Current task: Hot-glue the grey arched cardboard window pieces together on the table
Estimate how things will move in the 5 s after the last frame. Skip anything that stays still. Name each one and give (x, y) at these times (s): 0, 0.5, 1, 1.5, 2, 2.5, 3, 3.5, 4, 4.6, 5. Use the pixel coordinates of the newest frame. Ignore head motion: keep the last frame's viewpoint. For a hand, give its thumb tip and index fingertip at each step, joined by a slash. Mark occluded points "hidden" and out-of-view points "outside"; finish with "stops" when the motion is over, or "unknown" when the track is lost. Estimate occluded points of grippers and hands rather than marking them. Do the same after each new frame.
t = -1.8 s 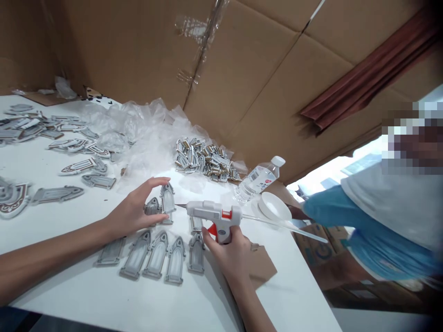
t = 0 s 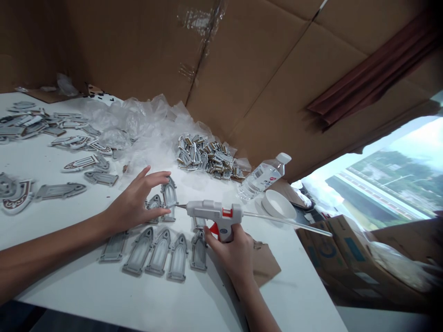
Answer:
white hot glue gun with red trigger: (219, 214) (232, 210) (234, 209) (225, 210) (214, 213) (214, 213) (216, 212) (216, 212) (212, 214) (212, 214) (216, 213)
grey arched cardboard window piece: (170, 193) (181, 215) (183, 221) stops
grey arched cardboard window piece: (168, 213) (168, 213) (170, 209) (175, 210) (175, 214) (175, 214) (175, 212) (170, 196) (171, 199) (170, 199) (170, 196)
left hand: (168, 208)/(169, 182) (179, 230)/(186, 197) (170, 222)/(184, 192) (173, 224)/(178, 185) (175, 228)/(176, 187) (174, 229)/(175, 189) (173, 228)/(177, 187) (168, 208)/(173, 178) (167, 209)/(176, 185) (168, 210)/(177, 187) (168, 207)/(174, 181)
right hand: (209, 226)/(223, 236) (218, 221)/(231, 231) (219, 220)/(233, 230) (213, 224)/(226, 233) (207, 228)/(216, 231) (210, 231)/(217, 234) (208, 226)/(223, 238) (207, 227)/(221, 236) (208, 230)/(217, 234) (205, 228)/(216, 234) (208, 227)/(220, 234)

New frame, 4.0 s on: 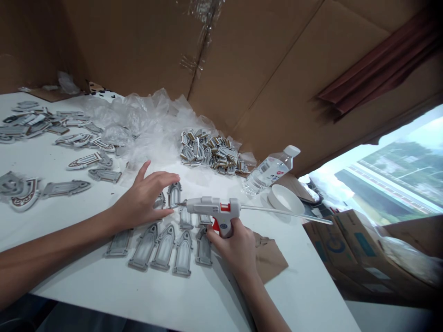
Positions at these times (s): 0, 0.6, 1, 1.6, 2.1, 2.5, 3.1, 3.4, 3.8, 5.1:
white hot glue gun with red trigger: (217, 209) (217, 209) (221, 208) (222, 207) (227, 205) (227, 205) (218, 209) stops
grey arched cardboard window piece: (174, 195) (174, 196) (174, 192) (172, 189) (172, 206) (170, 209) stops
grey arched cardboard window piece: (160, 201) (160, 201) (160, 201) (160, 201) (160, 201) (158, 206) (171, 205) (173, 212) (173, 213) (173, 207)
left hand: (171, 205)/(179, 181) (172, 206)/(181, 183) (172, 204)/(177, 177) (172, 201)/(174, 172) (173, 219)/(179, 184) (152, 218)/(173, 185) (167, 218)/(181, 179) (169, 225)/(180, 184) (174, 229)/(177, 185) (172, 222)/(178, 186)
right hand: (213, 226)/(222, 230) (210, 224)/(221, 230) (213, 223)/(226, 230) (215, 223)/(229, 231) (216, 220)/(232, 231) (216, 220)/(232, 230) (211, 224)/(223, 231) (210, 224)/(221, 231) (213, 226)/(222, 231) (213, 225)/(225, 233)

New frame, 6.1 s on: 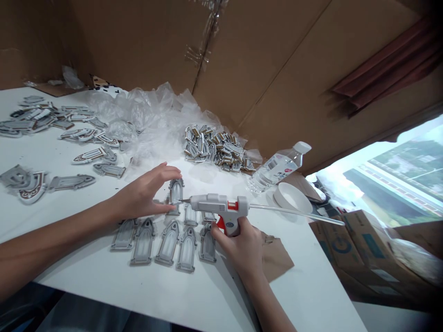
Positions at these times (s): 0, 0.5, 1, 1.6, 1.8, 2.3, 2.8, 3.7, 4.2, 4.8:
grey arched cardboard window piece: (176, 193) (177, 193) (176, 193) (176, 192) (176, 191) (174, 185) (160, 197) (163, 200) stops
grey arched cardboard window piece: hidden hidden hidden hidden hidden hidden (150, 194) (158, 186) (172, 200) (173, 205)
left hand: (174, 204)/(181, 177) (174, 206)/(182, 179) (175, 206)/(182, 181) (175, 205)/(181, 178) (175, 204)/(181, 177) (173, 200)/(177, 170) (158, 207)/(167, 181) (158, 199)/(169, 175) (169, 214)/(175, 192) (171, 220)/(180, 190)

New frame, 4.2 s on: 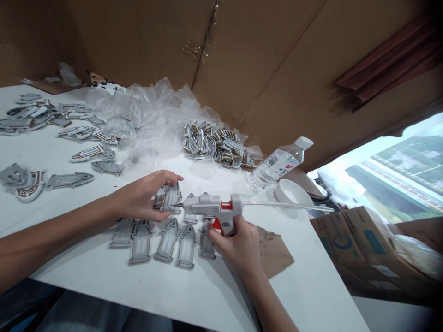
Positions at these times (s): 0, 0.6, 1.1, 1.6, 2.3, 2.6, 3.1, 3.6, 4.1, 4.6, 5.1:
white hot glue gun with red trigger: (218, 207) (221, 204) (220, 204) (228, 203) (223, 205) (223, 205) (225, 204) (226, 203) (221, 206) stops
left hand: (168, 211)/(174, 189) (170, 218)/(179, 187) (173, 220)/(179, 187) (173, 219)/(175, 210) (175, 222)/(177, 213) (173, 222)/(177, 213) (173, 222)/(177, 214) (172, 212)/(186, 178) (172, 207)/(187, 179) stops

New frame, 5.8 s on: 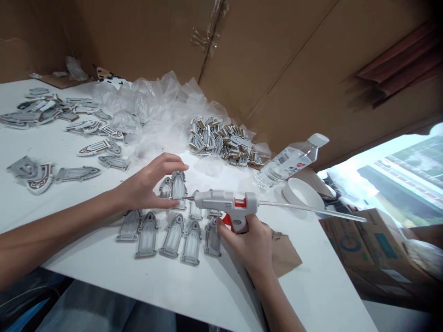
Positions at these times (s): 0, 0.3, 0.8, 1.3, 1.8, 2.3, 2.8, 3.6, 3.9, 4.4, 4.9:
white hot glue gun with red trigger: (231, 203) (231, 203) (238, 199) (238, 199) (235, 199) (230, 203) (222, 205) (219, 205) (219, 205) (223, 205) (226, 203)
grey arched cardboard window piece: (179, 185) (178, 184) (164, 176) (149, 192) (156, 193) stops
grey arched cardboard window piece: (129, 226) (129, 226) (129, 226) (129, 226) (128, 227) (173, 199) (178, 208) (178, 214) (177, 214) (176, 212) (175, 196)
left hand: (178, 200)/(189, 169) (178, 200)/(188, 167) (166, 189)/(174, 158) (149, 204)/(163, 172) (115, 242)/(139, 212) (167, 210)/(179, 179) (171, 222)/(175, 184) (174, 226)/(176, 188) (172, 226)/(176, 189) (169, 225)/(176, 190) (171, 209)/(174, 178)
right hand: (223, 219)/(240, 231) (223, 219)/(240, 231) (228, 215)/(242, 224) (228, 215)/(244, 225) (225, 217)/(244, 227) (225, 221)/(239, 230) (218, 220)/(232, 230) (220, 223)/(232, 233) (215, 221)/(228, 231) (218, 220)/(233, 231) (219, 219)/(234, 230)

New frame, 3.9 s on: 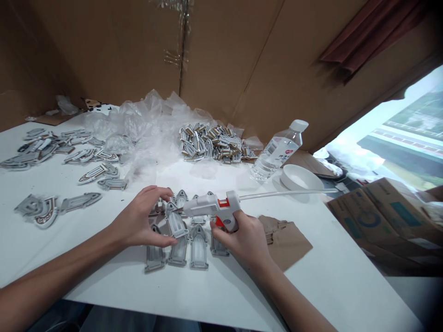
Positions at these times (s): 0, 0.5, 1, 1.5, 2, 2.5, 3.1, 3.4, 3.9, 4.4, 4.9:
white hot glue gun with red trigger: (217, 206) (220, 205) (223, 202) (219, 206) (217, 207) (217, 207) (222, 205) (222, 205) (228, 200) stops
grey arched cardboard window piece: (176, 221) (175, 220) (171, 205) (169, 200) (170, 203) (169, 203) (167, 199) (167, 198) (137, 229) (133, 247) (133, 247)
left hand: (174, 235)/(172, 199) (172, 235)/(172, 199) (171, 218)/(168, 189) (168, 213)/(167, 187) (167, 216)/(168, 193) (167, 215)/(168, 192) (166, 214)/(164, 187) (166, 210)/(163, 184) (131, 242)/(134, 204) (129, 264)/(145, 222) (147, 259)/(160, 225)
right hand: (217, 222)/(230, 229) (219, 221)/(235, 229) (220, 220)/(235, 227) (218, 222)/(233, 229) (220, 224)/(235, 231) (216, 222)/(234, 229) (219, 221)/(233, 228) (219, 221)/(236, 229) (223, 217)/(241, 225) stops

